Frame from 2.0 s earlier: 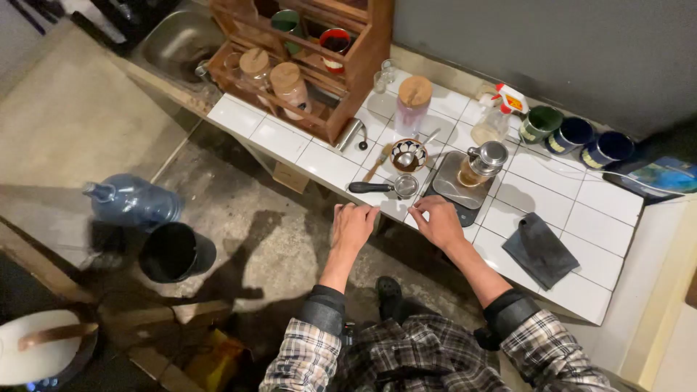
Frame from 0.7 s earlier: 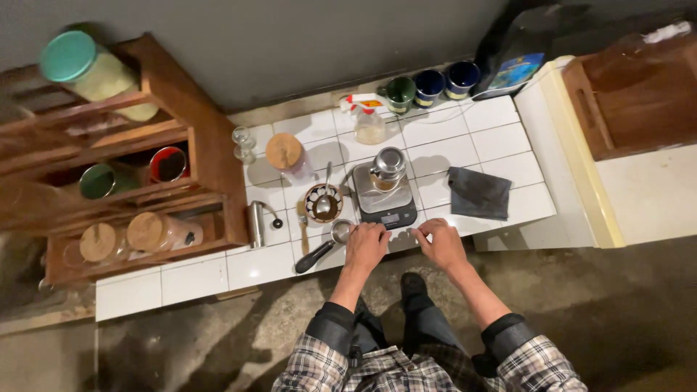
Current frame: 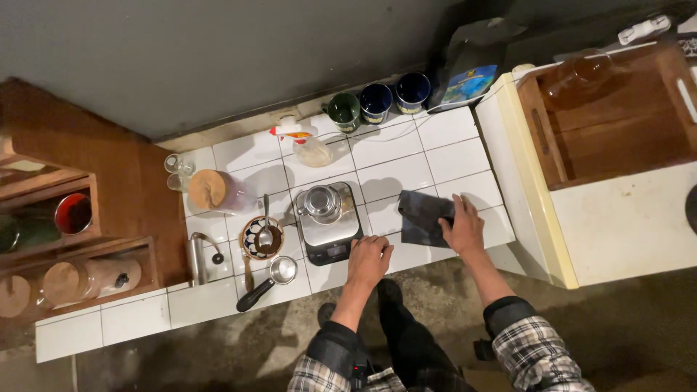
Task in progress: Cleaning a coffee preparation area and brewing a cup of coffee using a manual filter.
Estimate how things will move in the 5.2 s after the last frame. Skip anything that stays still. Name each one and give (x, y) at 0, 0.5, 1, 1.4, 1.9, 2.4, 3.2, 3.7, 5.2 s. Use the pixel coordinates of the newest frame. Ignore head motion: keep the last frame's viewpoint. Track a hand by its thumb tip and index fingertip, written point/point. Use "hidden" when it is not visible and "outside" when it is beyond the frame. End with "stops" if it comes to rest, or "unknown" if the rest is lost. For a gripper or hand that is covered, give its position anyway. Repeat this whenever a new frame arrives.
dark gray cloth: (427, 219) (422, 229) (388, 256) (358, 263) (342, 294) (287, 339) outside outside outside
spray bottle with white and red trigger: (306, 145) (306, 145) (306, 145) (316, 135) (368, 118) (348, 235) (228, 339) (203, 336) (160, 300)
left hand: (391, 247)/(387, 248) (414, 242)/(402, 211) (385, 262)/(382, 244) (358, 274)/(358, 258) (345, 293)/(340, 279) (296, 330)/(291, 313) outside/(163, 383) outside outside
right hand: (441, 219)/(455, 195) (427, 230)/(423, 225) (349, 150)/(350, 127) (313, 133)/(315, 112) (362, 100)/(378, 82) (320, 223)/(316, 201) (177, 357)/(187, 337) (152, 355)/(161, 335) (111, 329)/(121, 310)

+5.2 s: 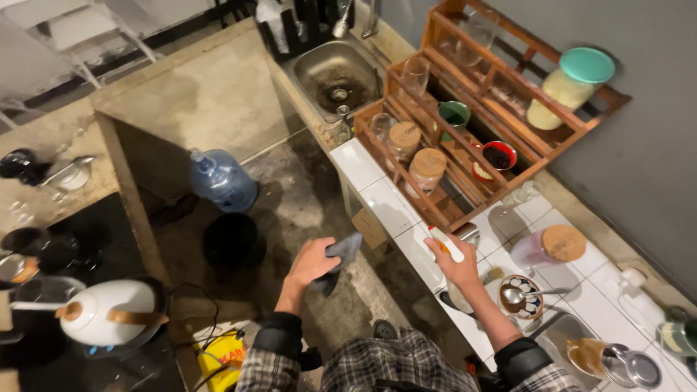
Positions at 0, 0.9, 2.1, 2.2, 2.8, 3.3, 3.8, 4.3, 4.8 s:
dark gray cloth: (339, 259) (324, 240) (362, 269) (369, 278) (423, 343) (422, 346) (426, 322) (408, 296) (389, 255)
spray bottle with white and red trigger: (452, 265) (408, 233) (430, 341) (442, 354) outside outside outside stops
left hand: (337, 259)/(333, 248) (321, 238)/(320, 227) (360, 268)/(363, 258) (367, 277)/(370, 268) (419, 339)/(426, 326) (421, 344)/(425, 333) (421, 321)/(423, 306) (398, 301)/(413, 287) (385, 245)/(388, 238)
right hand: (427, 245)/(433, 240) (386, 218)/(395, 213) (419, 323)/(431, 320) (430, 337)/(445, 334) outside outside outside (429, 315)/(439, 301) (399, 260)/(410, 256)

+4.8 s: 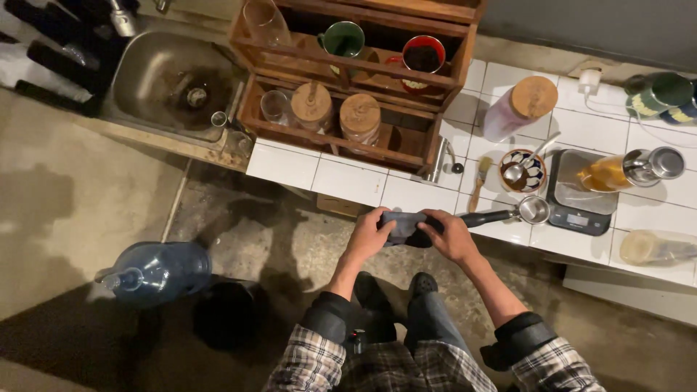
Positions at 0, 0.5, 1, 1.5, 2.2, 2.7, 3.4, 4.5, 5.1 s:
dark gray cloth: (405, 228) (392, 192) (387, 194) (395, 188) (389, 181) (426, 188) (362, 171) (270, 147) (272, 153)
left hand: (395, 222)/(392, 212) (364, 193)/(360, 189) (324, 176)/(320, 181) (299, 169)/(288, 173) (300, 152)/(284, 167) (302, 154)/(287, 168) (294, 154)/(285, 169) (234, 148)/(246, 156) (239, 150)/(247, 162)
right hand: (419, 226)/(424, 212) (399, 208)/(402, 192) (363, 208)/(386, 182) (370, 183)/(392, 169) (362, 182)/(385, 166) (404, 179)/(428, 170) (339, 171)/(360, 155) (256, 148)/(261, 130) (249, 173)/(249, 145)

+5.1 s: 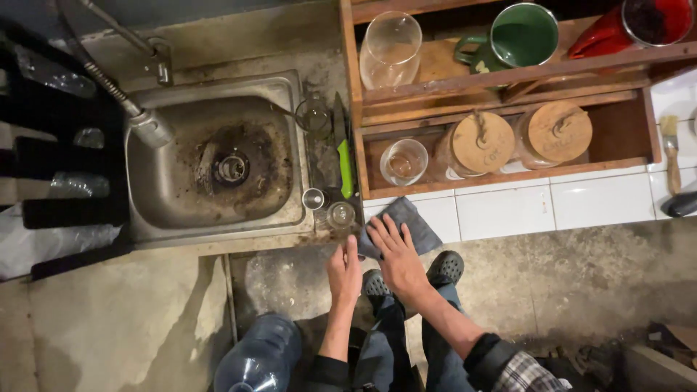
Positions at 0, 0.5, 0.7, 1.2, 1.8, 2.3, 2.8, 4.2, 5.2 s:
dark gray cloth: (401, 228) (413, 224) (468, 213) (486, 213) (411, 224) (521, 206) (609, 195) (587, 198) (535, 206)
left hand: (351, 239)/(358, 245) (355, 242)/(359, 243) (371, 235)/(369, 237) (371, 231)/(372, 240) (360, 235)/(365, 239) (439, 232)/(433, 236) (505, 227)/(493, 224) (511, 225)/(496, 222) (502, 220)/(497, 222)
right hand: (382, 263)/(368, 230) (399, 258)/(383, 226) (447, 239)/(446, 207) (463, 224)/(469, 193) (396, 256)/(379, 225) (487, 226)/(503, 194) (574, 203)/(596, 178) (563, 214)/(588, 182) (513, 225)/(528, 187)

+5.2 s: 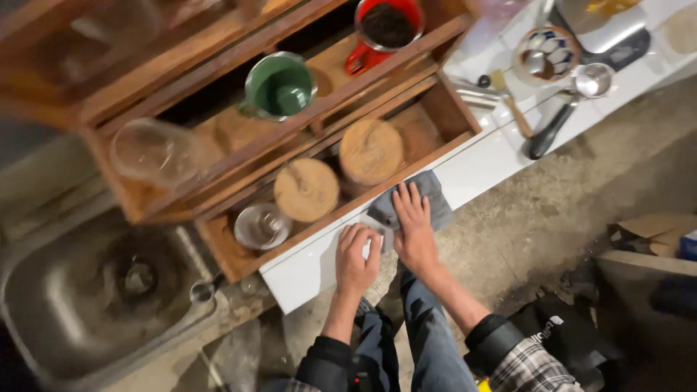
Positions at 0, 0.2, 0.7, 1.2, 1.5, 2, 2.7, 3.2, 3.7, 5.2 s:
dark gray cloth: (413, 204) (365, 232) (304, 271) (345, 250) (307, 265) (327, 269) (477, 172) (493, 148) (458, 176) (335, 312)
left hand: (378, 235)/(376, 238) (343, 256)/(341, 260) (285, 303)/(289, 307) (282, 311)/(288, 322) (270, 319)/(283, 330) (285, 310)/(297, 320) (398, 232)/(398, 247) (427, 194)/(421, 211) (426, 204)/(417, 217) (331, 330)/(319, 310)
right hand: (404, 227)/(398, 189) (351, 255)/(347, 222) (302, 297)/(280, 270) (346, 270)/(326, 242) (308, 284)/(290, 252) (337, 303)/(304, 283) (466, 205)/(461, 167) (479, 179)/(472, 141) (458, 209)/(452, 168) (340, 295)/(343, 292)

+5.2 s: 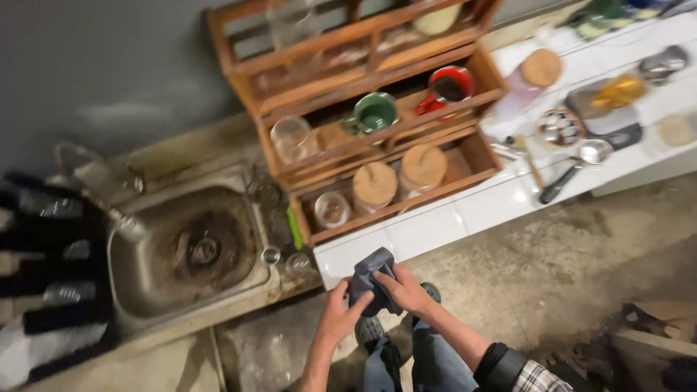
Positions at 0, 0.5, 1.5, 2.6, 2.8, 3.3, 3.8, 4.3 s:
dark gray cloth: (375, 280) (461, 265) (533, 209) (529, 183) (541, 181) (529, 176) stops
left hand: (369, 294)/(361, 281) (449, 263)/(440, 261) (535, 197)/(537, 187) (529, 156)/(529, 151) (543, 149)/(531, 151) (505, 158)/(494, 156) (370, 160)/(340, 153) (309, 147)/(267, 126)
right hand: (378, 274)/(379, 276) (479, 250)/(486, 253) (608, 199)/(597, 198) (588, 157)/(584, 173) (575, 155)/(571, 159) (520, 154)/(525, 165) (440, 174)/(439, 167) (412, 168)/(413, 164)

